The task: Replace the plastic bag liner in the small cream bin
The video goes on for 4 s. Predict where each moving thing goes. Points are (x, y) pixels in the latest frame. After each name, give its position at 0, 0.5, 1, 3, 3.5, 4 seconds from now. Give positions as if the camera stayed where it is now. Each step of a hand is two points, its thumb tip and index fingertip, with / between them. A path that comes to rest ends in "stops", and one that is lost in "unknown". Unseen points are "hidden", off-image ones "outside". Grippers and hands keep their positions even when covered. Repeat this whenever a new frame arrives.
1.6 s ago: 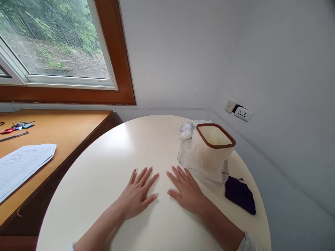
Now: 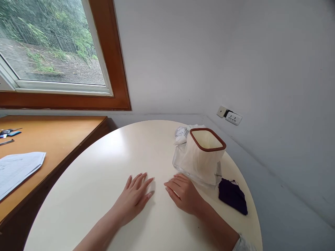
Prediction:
small cream bin with plastic liner: (201, 157) (201, 157) (198, 159) hidden hidden (140, 176)
brown bin rim ring: (207, 139) (207, 139) (205, 141) (146, 151) (149, 150) (173, 138)
left hand: (149, 194)/(154, 180) (140, 188)/(139, 191) (140, 189)/(136, 193) unknown
right hand: (169, 188)/(163, 188) (209, 150)/(204, 144) (214, 153)/(210, 153) (161, 166)/(157, 168) (163, 167)/(159, 166) (180, 155)/(176, 153)

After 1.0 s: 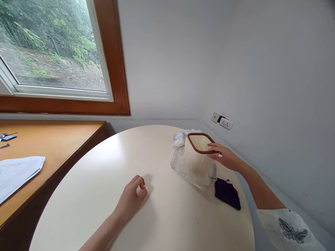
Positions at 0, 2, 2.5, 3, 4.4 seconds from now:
small cream bin with plastic liner: (197, 160) hidden hidden (144, 176) (151, 180)
brown bin rim ring: (203, 143) (155, 150) (157, 149) (176, 139) (191, 166)
right hand: (210, 153)/(207, 154) (167, 163)/(163, 164) (169, 163)/(165, 163) (182, 154)/(178, 153) (190, 175)/(192, 180)

